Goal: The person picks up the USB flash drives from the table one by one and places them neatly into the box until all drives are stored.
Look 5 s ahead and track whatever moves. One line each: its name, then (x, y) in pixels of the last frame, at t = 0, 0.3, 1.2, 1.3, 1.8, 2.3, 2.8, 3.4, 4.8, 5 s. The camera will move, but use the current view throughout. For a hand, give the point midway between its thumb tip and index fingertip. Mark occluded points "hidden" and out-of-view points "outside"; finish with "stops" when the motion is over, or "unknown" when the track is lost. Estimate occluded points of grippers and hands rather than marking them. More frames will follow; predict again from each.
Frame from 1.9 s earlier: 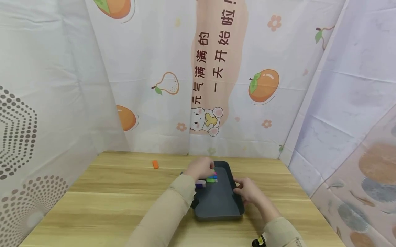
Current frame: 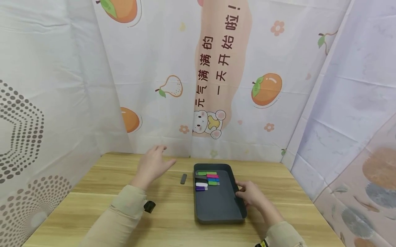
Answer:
orange USB flash drive: (158, 166) (158, 166) (158, 166) (158, 166) (158, 166) (158, 165) (159, 165) (161, 166) (164, 164) (166, 162)
left hand: (169, 155) (163, 154) (156, 159) (157, 160) (156, 165) (157, 170) (156, 170) (155, 172) (159, 172) (163, 170)

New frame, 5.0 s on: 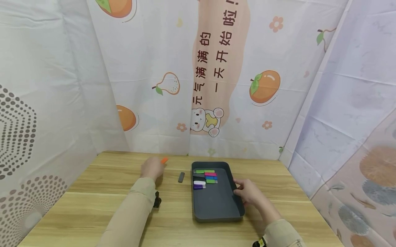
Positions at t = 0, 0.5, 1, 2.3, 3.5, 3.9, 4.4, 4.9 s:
orange USB flash drive: (163, 161) (173, 158) (178, 157) (193, 167) (210, 170) (215, 170) (214, 173) (214, 180)
left hand: (161, 169) (168, 163) (174, 161) (189, 171) (205, 172) (210, 173) (210, 177) (208, 183)

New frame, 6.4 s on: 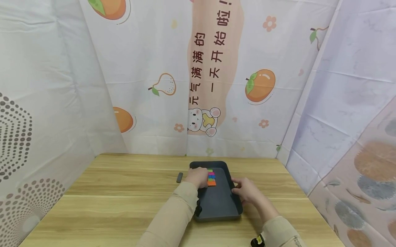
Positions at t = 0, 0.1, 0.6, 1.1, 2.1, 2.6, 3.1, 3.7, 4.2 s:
left hand: (204, 186) (204, 186) (205, 184) (211, 176) (195, 165) (182, 154) (175, 157) (175, 167) (177, 177)

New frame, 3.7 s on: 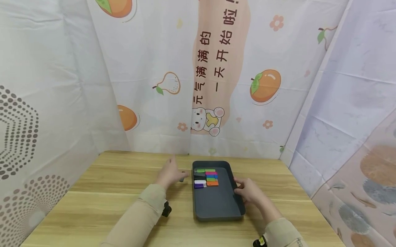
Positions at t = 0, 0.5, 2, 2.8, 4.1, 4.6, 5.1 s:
gray USB flash drive: (182, 178) (183, 175) (183, 175) (179, 173) (192, 164) (201, 172) (204, 183)
left hand: (179, 166) (180, 176) (177, 182) (174, 180) (186, 169) (195, 176) (199, 186)

